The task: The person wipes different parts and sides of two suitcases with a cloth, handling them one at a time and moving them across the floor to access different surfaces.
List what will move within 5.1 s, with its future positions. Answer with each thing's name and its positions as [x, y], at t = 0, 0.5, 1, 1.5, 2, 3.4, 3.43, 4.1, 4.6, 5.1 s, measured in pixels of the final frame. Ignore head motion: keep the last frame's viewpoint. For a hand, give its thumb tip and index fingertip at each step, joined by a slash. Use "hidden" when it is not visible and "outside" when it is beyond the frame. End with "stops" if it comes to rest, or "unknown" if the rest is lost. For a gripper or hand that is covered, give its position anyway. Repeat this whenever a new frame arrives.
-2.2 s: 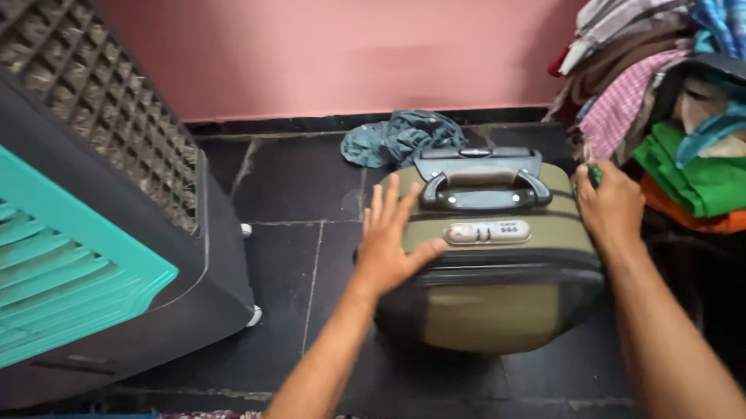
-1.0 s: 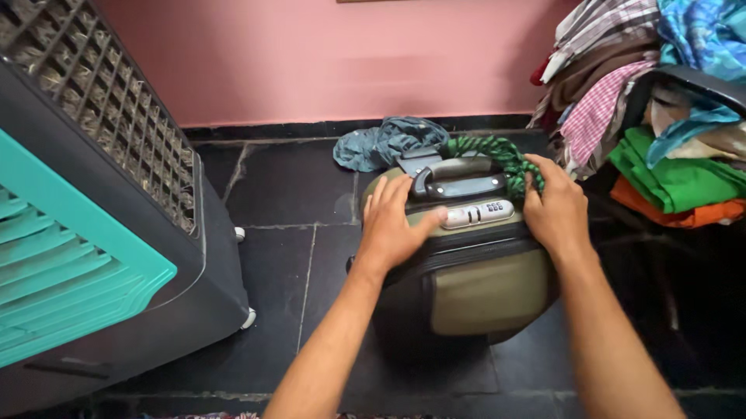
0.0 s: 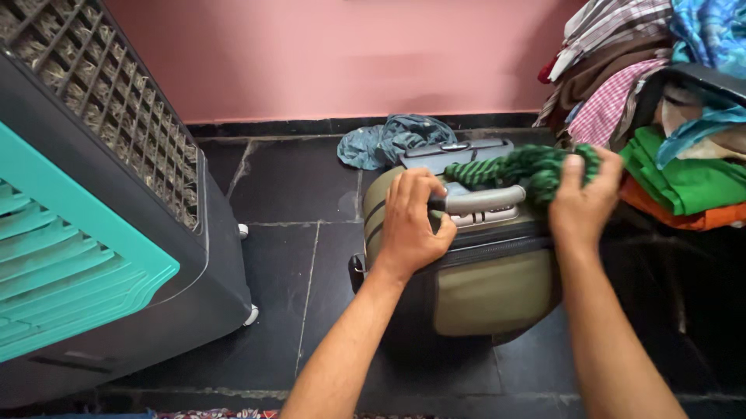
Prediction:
olive green wheeled suitcase: [464, 248] [462, 247] [467, 246] [469, 250] [458, 243] [444, 230] [444, 230] [431, 173] [407, 212] [428, 250]
green and black checked cloth: [530, 170] [478, 178] [470, 178] [548, 208] [534, 189] [499, 168] [499, 165] [477, 290] [494, 281] [455, 238]
left hand: [447, 217]/[441, 189] [437, 212]/[418, 157] [435, 210]/[419, 157] [464, 163]/[453, 148] [446, 166]/[435, 152] [407, 329]/[401, 313] [412, 330]/[405, 315] [470, 274]/[459, 271] [377, 250]/[358, 221] [347, 275]/[316, 252]
right hand: [572, 159]/[586, 151] [495, 179]/[506, 173] [502, 173]/[510, 170] [534, 227]/[551, 222] [527, 211]/[538, 195] [507, 198]/[512, 186] [509, 193]/[513, 182] [457, 298]/[476, 279] [460, 288]/[478, 273] [434, 258]/[436, 245]

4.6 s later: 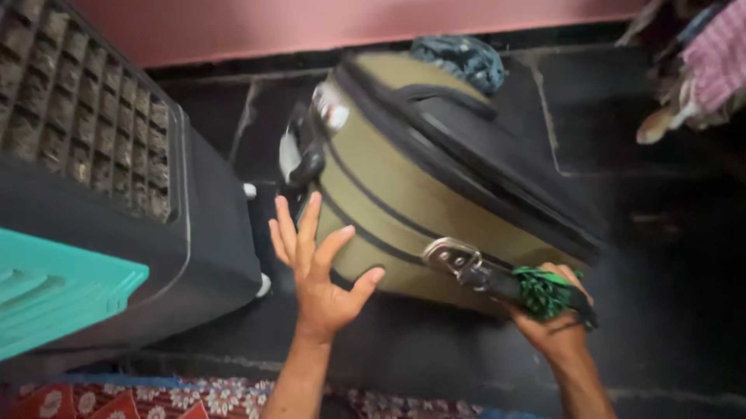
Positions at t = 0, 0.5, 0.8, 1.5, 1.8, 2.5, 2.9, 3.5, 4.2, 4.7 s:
olive green wheeled suitcase: [431, 192] [457, 240] [452, 213] [455, 216] [458, 218] [455, 220] [456, 215] stops
green and black checked cloth: [542, 292] [494, 227] [515, 186] [537, 176] [455, 197] [438, 189] [439, 179] [440, 182] [469, 169] [450, 172]
left hand: [380, 266]/[353, 230] [356, 267]/[320, 238] [417, 226]/[395, 175] [418, 219]/[397, 184] [412, 223]/[401, 180] [418, 212]/[403, 191] [414, 204]/[402, 180] stops
right hand: [495, 295]/[521, 278] [464, 251]/[468, 234] [493, 197]/[496, 188] [513, 186]/[522, 170] [423, 211]/[433, 216] [451, 213]/[465, 194] [446, 205]/[465, 185] [449, 201]/[467, 176] [483, 170]/[500, 165] [440, 200]/[468, 173]

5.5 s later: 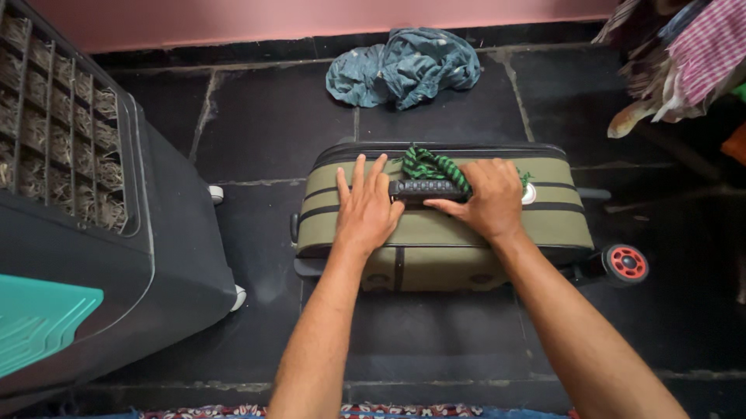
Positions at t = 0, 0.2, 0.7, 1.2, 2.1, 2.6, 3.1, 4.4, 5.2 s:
green and black checked cloth: [441, 168] [441, 167] [441, 169] [441, 169] [489, 287] [371, 288] [540, 238] [580, 268] [618, 275]
left hand: [399, 204]/[385, 178] [399, 203]/[384, 178] [399, 205]/[385, 178] [399, 205]/[384, 178] [399, 207]/[384, 183] [398, 209]/[383, 185] [395, 208]/[381, 185] [391, 207]/[382, 167] [371, 201]/[370, 162]
right hand: [430, 201]/[460, 177] [428, 200]/[460, 175] [445, 180]/[460, 175] [444, 178]/[458, 172] [516, 296]/[517, 296] [371, 313]/[373, 309] [576, 224]/[600, 205] [643, 267]/[634, 240] [618, 279]/[636, 254]

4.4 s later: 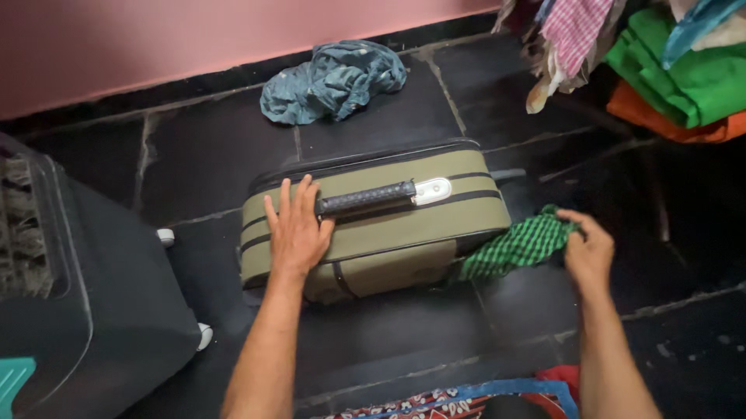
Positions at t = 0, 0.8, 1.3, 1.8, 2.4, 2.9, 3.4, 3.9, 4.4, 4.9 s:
olive green wheeled suitcase: [375, 221] [377, 218] [375, 211] [377, 213] [385, 235] [364, 245] [362, 244] [362, 244] [368, 235] [381, 249]
green and black checked cloth: [521, 246] [546, 246] [547, 209] [579, 229] [493, 318] [560, 283] [515, 293] [540, 267] [462, 248] [453, 226]
left hand: [332, 220]/[314, 184] [311, 218]/[302, 182] [310, 216]/[301, 181] [312, 216]/[303, 179] [299, 217]/[293, 176] [304, 220]/[287, 174] [308, 223]/[285, 176] [308, 222]/[285, 175] [309, 235]/[278, 185] [352, 273]/[316, 242]
right hand: [573, 234]/[562, 211] [547, 250]/[558, 225] [545, 229]/[552, 204] [561, 246]/[565, 225] [498, 335]/[495, 312] [573, 283]/[578, 257] [527, 300]/[528, 278] [544, 276]/[555, 256] [445, 272]/[446, 238] [422, 248]/[429, 224]

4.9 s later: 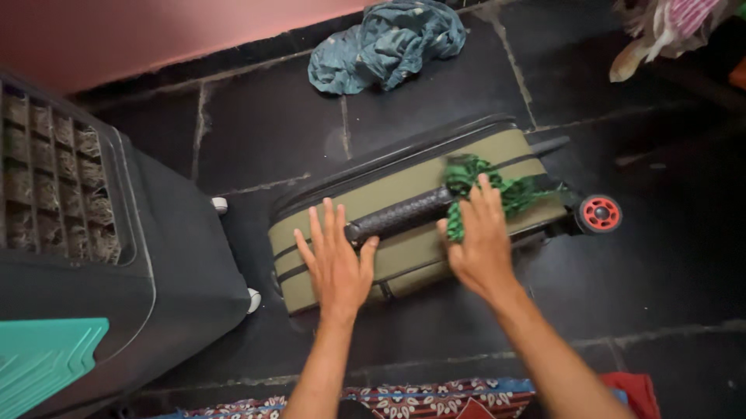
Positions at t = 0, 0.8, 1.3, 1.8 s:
olive green wheeled suitcase: [408, 215] [397, 196] [397, 174] [375, 161]
green and black checked cloth: [490, 192] [474, 147] [465, 97] [404, 89]
left hand: [377, 239]/[339, 206] [355, 207]/[327, 180] [331, 206]/[304, 181] [312, 156]/[288, 144]
right hand: [452, 216]/[462, 190] [394, 192]/[418, 149] [376, 142]/[401, 102] [394, 106]/[385, 90]

